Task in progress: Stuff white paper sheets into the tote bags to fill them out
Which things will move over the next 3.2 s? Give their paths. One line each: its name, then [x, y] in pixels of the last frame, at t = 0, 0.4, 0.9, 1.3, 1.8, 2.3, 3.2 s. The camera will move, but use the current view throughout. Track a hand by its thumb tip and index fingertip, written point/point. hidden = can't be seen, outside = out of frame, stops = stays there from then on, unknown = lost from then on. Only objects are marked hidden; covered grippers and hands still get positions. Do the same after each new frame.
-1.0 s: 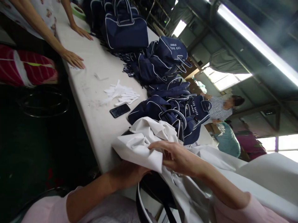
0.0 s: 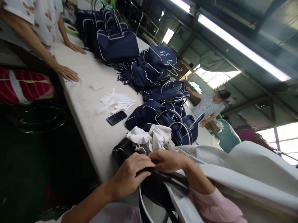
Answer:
crumpled white paper: [170, 155] [172, 160] [177, 178] [182, 182] [179, 170] [167, 171] [175, 169]
black tote bag with white piping: [149, 177] [151, 175] [147, 189] [148, 192] [152, 181] [158, 183] [151, 183]
left hand: [150, 172]/[156, 168] [148, 143]/[145, 135] [145, 137]/[147, 139] [157, 137]/[157, 138] [158, 133]/[158, 133] [158, 142]/[161, 141] [157, 148]/[158, 149]
right hand: [151, 167]/[146, 168] [155, 139]/[157, 130] [152, 180]/[149, 163] [153, 177]/[156, 159] [152, 162]/[154, 148] [159, 146]/[156, 147] [143, 158]/[142, 158]

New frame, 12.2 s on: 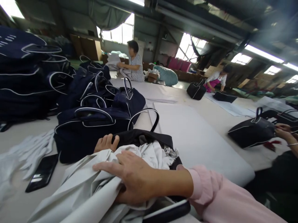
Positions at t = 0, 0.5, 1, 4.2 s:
crumpled white paper: [119, 177] [128, 182] [120, 168] [116, 162]
black tote bag with white piping: [144, 167] [144, 166] [128, 168] [134, 166]
left hand: [114, 143]/[117, 139] [120, 138]/[126, 135] [96, 153]/[101, 147] [121, 178]/[120, 185]
right hand: [110, 199]/[95, 167] [145, 155]/[135, 154] [111, 154]/[109, 155] [105, 156]/[104, 153]

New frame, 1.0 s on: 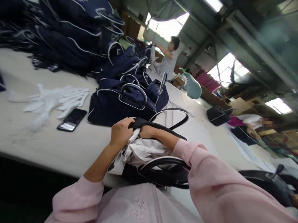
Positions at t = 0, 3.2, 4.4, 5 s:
crumpled white paper: [142, 151] [145, 144] [149, 155] [145, 159]
black tote bag with white piping: [154, 155] [157, 156] [132, 167] [132, 166]
left hand: [131, 127]/[136, 124] [144, 160]/[141, 165] [138, 170]/[138, 176] [138, 173]/[140, 178]
right hand: [138, 134]/[137, 134] [140, 134]/[138, 130] [143, 167]/[144, 169] [137, 171]/[122, 162]

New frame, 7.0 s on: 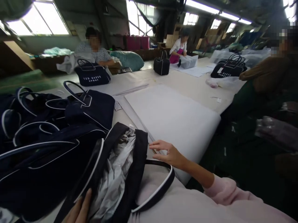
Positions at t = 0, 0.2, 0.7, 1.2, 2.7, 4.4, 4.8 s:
crumpled white paper: hidden [117, 169] [124, 166] [126, 155] [115, 168] [120, 166] [117, 166]
black tote bag with white piping: hidden [116, 172] [126, 166] [129, 160] [122, 171] [128, 165] [125, 173]
right hand: [153, 156]/[149, 148] [142, 155]/[136, 145] [136, 172]/[141, 162] [147, 139]/[147, 137] [141, 137]/[147, 143] [141, 147]/[148, 153] [150, 130]/[152, 140]

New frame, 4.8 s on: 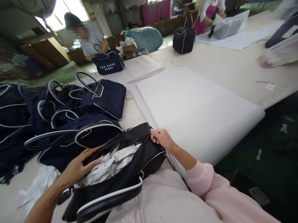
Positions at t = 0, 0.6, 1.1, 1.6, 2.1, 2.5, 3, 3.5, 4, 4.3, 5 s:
crumpled white paper: [112, 162] [115, 166] [124, 141] [122, 132] [121, 119] [117, 136] [111, 165] [121, 144] [120, 161] [119, 160] [134, 143]
black tote bag with white piping: [119, 170] [115, 172] [125, 151] [124, 140] [119, 142] [110, 147] [108, 151] [118, 143] [116, 148] [118, 145] [129, 139]
left hand: [98, 159]/[100, 147] [107, 158]/[110, 147] [110, 129]/[112, 124] [123, 122]/[116, 116] [126, 126]/[132, 127] unknown
right hand: [150, 129]/[152, 140] [118, 151]/[128, 152] [124, 97]/[130, 105] [119, 103]/[125, 105] [117, 105]/[122, 105] [113, 129]/[116, 129] [108, 153]/[117, 151] [116, 118]/[116, 126] [115, 142]/[122, 147] [114, 142]/[123, 146] [121, 129]/[130, 131]

